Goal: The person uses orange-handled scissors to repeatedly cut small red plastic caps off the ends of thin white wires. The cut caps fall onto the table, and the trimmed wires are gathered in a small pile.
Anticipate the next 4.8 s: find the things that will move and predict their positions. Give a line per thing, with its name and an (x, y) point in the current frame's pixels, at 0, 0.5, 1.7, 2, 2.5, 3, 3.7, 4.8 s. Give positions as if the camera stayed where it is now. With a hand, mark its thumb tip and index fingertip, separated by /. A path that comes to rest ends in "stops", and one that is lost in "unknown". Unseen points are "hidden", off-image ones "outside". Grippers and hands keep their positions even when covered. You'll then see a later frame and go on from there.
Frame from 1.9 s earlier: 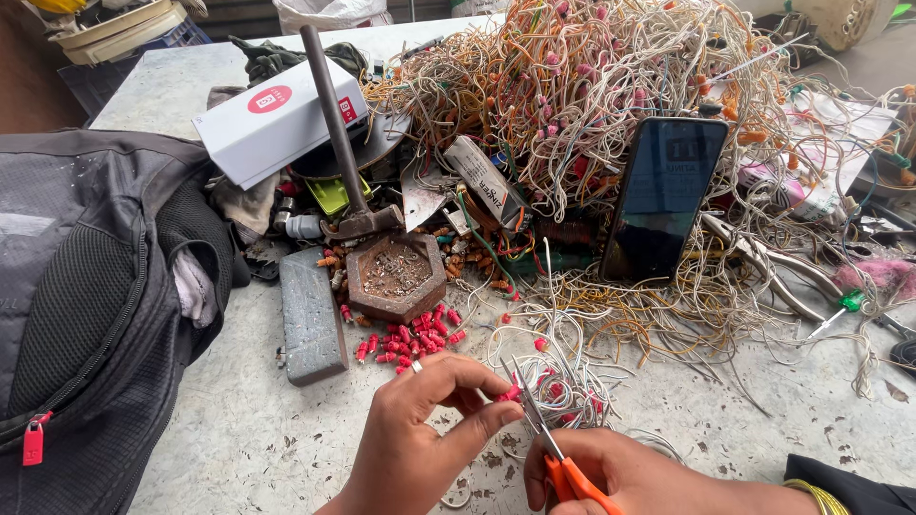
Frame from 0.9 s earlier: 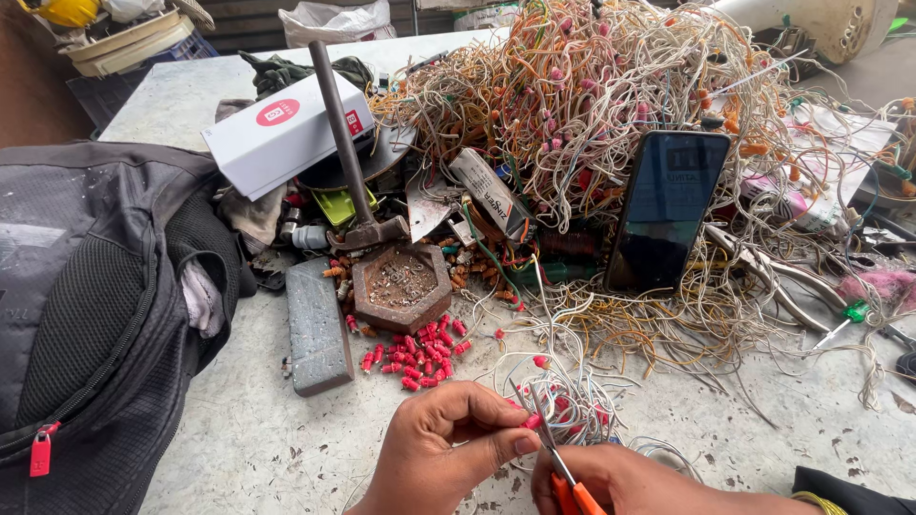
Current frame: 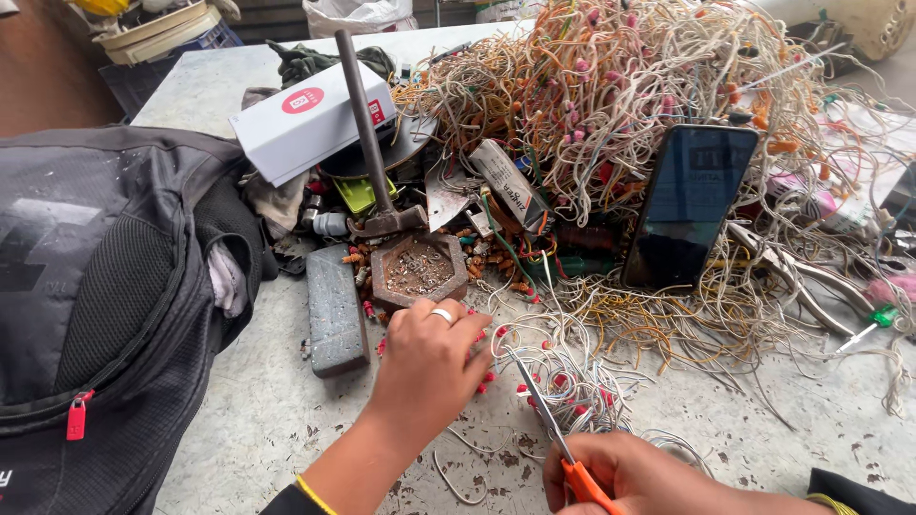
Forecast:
orange-handled scissors: (564, 449) (574, 463) (582, 453) (581, 452) (583, 454) (580, 452) (594, 429) (586, 433)
small bundle of white wires with red caps: (575, 391) (586, 395) (593, 395) (589, 391) (587, 389) (591, 390) (577, 382) (572, 366)
red plastic cap: (501, 332) (511, 319) (550, 399) (551, 398) (555, 405) (558, 410) hidden hidden
left hand: (489, 351)/(486, 323) (511, 332)/(502, 317) (542, 413)/(534, 400) (542, 414)/(537, 400) (549, 421)/(541, 406) (551, 427)/(544, 409) (490, 370)/(484, 348) (503, 355)/(505, 344)
right hand: outside/(569, 508) outside/(569, 507) outside/(567, 505) outside/(567, 502) outside/(571, 499) (564, 504)/(540, 468) (567, 493)/(566, 478) (572, 500)/(561, 478)

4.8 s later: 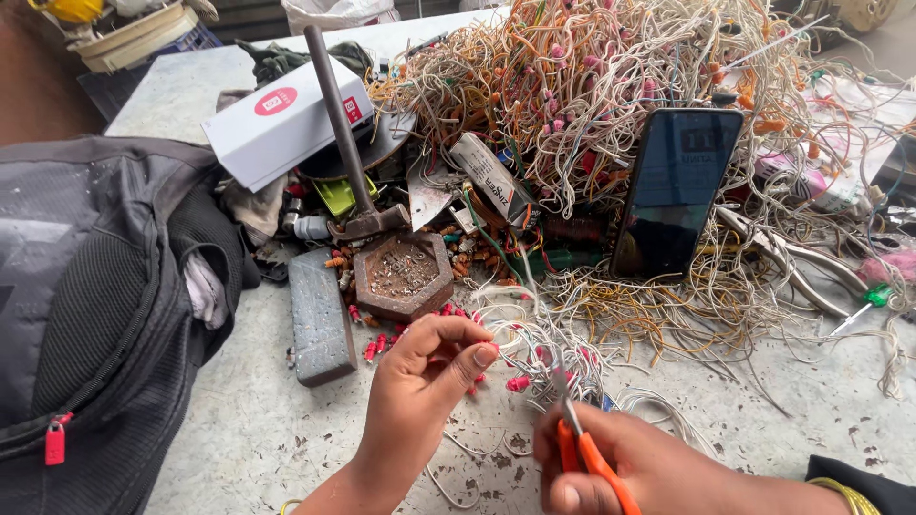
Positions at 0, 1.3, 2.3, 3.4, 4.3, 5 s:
orange-handled scissors: (575, 426) (580, 446) (579, 410) (578, 402) (567, 441) (578, 444)
small bundle of white wires with red caps: (558, 360) (590, 368) (559, 364) (567, 356) (559, 364) (561, 376)
red plastic cap: (494, 348) (553, 392) (522, 370) hidden hidden hidden
red plastic cap: hidden hidden hidden (526, 369) (501, 348) (519, 373)
left hand: (488, 353)/(490, 341) (546, 425)/(547, 400) (515, 385)/(515, 374) (525, 382)/(530, 360) (501, 357)/(503, 341) (516, 384)/(511, 364)
right hand: (561, 496)/(553, 473) (562, 508)/(527, 460) (560, 477)/(573, 463) (558, 432)/(553, 444) (575, 502)/(576, 504) (604, 502)/(595, 509)

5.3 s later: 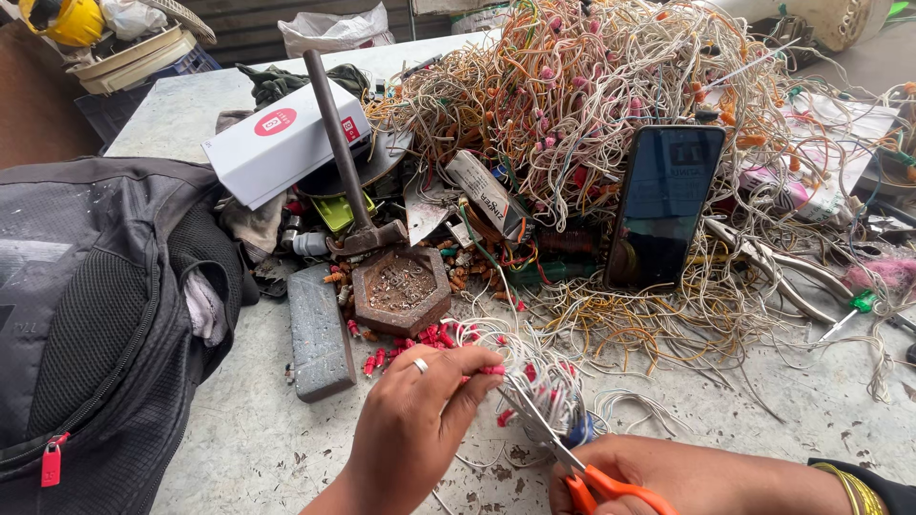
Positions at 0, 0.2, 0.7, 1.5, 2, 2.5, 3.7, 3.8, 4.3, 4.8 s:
orange-handled scissors: (571, 459) (567, 456) (568, 463) (551, 473) (566, 449) (560, 453) (572, 446) (571, 447) (565, 447) (583, 412)
small bundle of white wires with red caps: (544, 386) (543, 384) (549, 388) (540, 386) (540, 382) (536, 382) (547, 375) (548, 376) (545, 376) (524, 378)
red plastic cap: (494, 370) (493, 366) (524, 398) hidden hidden hidden hidden hidden hidden hidden
red plastic cap: hidden hidden hidden (489, 364) (495, 366) (490, 363) (543, 404) (544, 405) (535, 407) hidden
left hand: (497, 383)/(490, 358) (495, 379)/(491, 354) (520, 409)/(514, 389) (488, 370)/(491, 355) (495, 380)/(496, 363) (491, 378)/(490, 356) (536, 426)/(532, 400) (534, 426)/(532, 400) (532, 421)/(531, 399) (447, 367)/(454, 356)
right hand: outside (589, 511)/outside outside outside (583, 506)/(572, 511) outside/(569, 514) (609, 473)/(554, 508) (618, 484)/(561, 513) (556, 510)/(569, 500) (551, 460)/(562, 460)

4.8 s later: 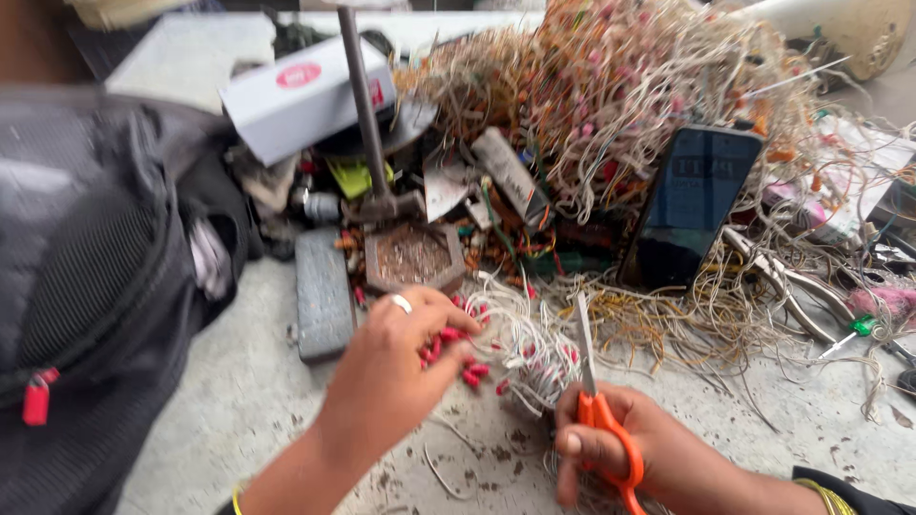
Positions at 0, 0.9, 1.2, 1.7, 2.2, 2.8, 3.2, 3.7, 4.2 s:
orange-handled scissors: (593, 401) (635, 453) (609, 440) (600, 421) (554, 473) (560, 456) (554, 453) (574, 430) (612, 473)
small bundle of white wires with red caps: (541, 360) (556, 374) (547, 374) (548, 367) (559, 384) (561, 376) (561, 375) (555, 369) (553, 368)
red plastic cap: hidden (517, 395) (498, 378) (470, 359) (500, 378) (528, 411) (524, 405) hidden hidden
left hand: (464, 344)/(472, 334) (522, 411)/(508, 385) (504, 393)/(503, 368) (465, 366)/(476, 347) (502, 394)/(498, 373) (522, 427)/(526, 404) (520, 419)/(522, 399) (454, 356)/(461, 338) (496, 373)/(494, 357)
right hand: (559, 444)/(566, 446) (568, 498)/(574, 399) (555, 501)/(554, 388) (542, 467)/(552, 363) outside (562, 514)/(536, 501) outside/(558, 512) (551, 498)/(542, 483) outside/(520, 444)

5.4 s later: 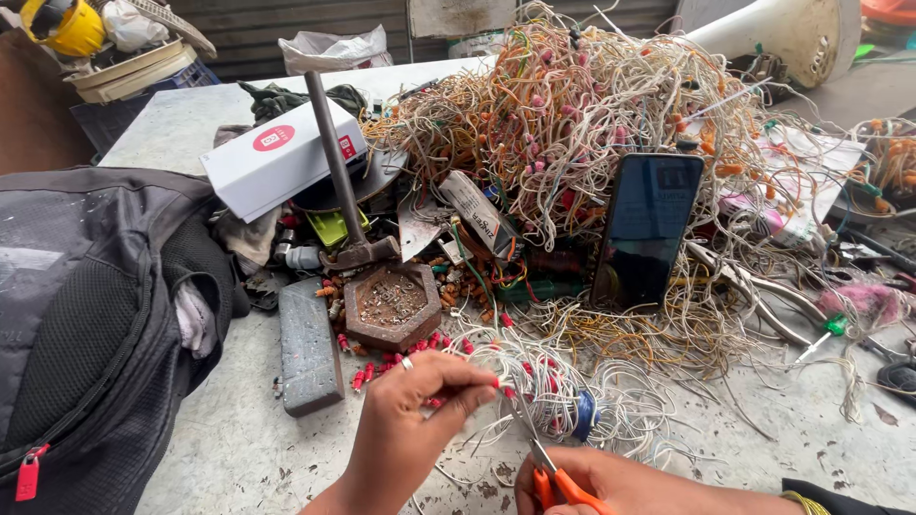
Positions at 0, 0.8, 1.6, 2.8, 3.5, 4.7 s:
orange-handled scissors: (544, 459) (554, 465) (549, 456) (595, 384) (580, 409) (669, 396)
small bundle of white wires with red caps: (551, 392) (563, 398) (532, 375) (532, 375) (532, 375) (533, 384)
red plastic cap: (498, 386) (528, 422) (515, 413) hidden hidden hidden
left hand: (486, 396)/(489, 382) (516, 435)/(516, 421) (507, 423)/(504, 409) (429, 383)/(424, 368) (439, 377)/(432, 369) (499, 396)/(478, 328)
right hand: (544, 513)/(535, 513) outside/(525, 496) outside/(565, 507) (565, 408)/(540, 360) (545, 461)/(521, 380) (584, 430)/(605, 337)

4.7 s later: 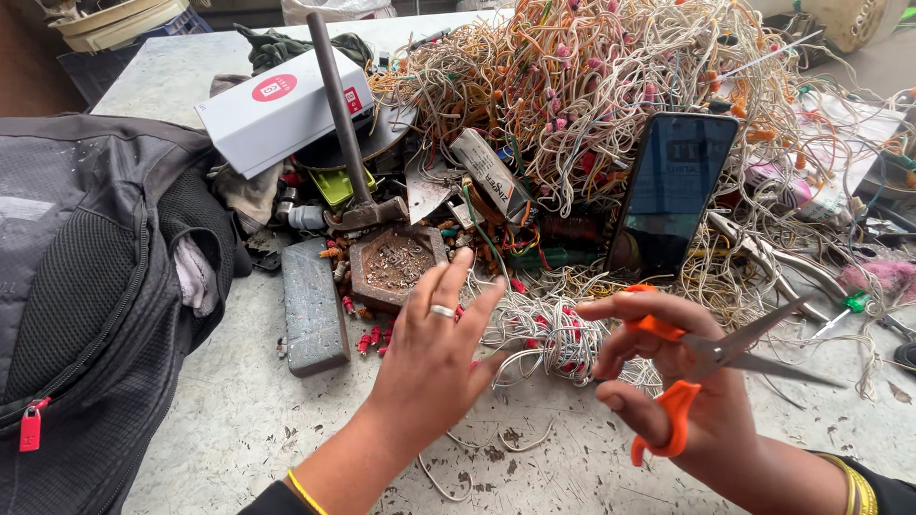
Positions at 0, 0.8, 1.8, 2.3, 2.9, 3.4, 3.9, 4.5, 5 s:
orange-handled scissors: (698, 362) (625, 376) (585, 416) (648, 462) (575, 446) (542, 456) (554, 432) stops
small bundle of white wires with red caps: (563, 340) (555, 380) (584, 373) (581, 372) stops
left hand: (513, 360)/(495, 290) (505, 370)/(516, 356) (511, 377)/(527, 356) (514, 381)/(519, 367) (502, 374)/(521, 352) (501, 362)/(501, 341) (505, 370)/(503, 357) (511, 382)/(500, 354) (504, 367)/(502, 337)
right hand: (604, 394)/(632, 300) (566, 430)/(561, 325) (546, 471)/(534, 378) (566, 443)/(547, 422) (548, 485)/(522, 423) (535, 498)/(527, 500) (544, 488)/(531, 475) (546, 495)/(534, 478) (549, 488)/(546, 492)

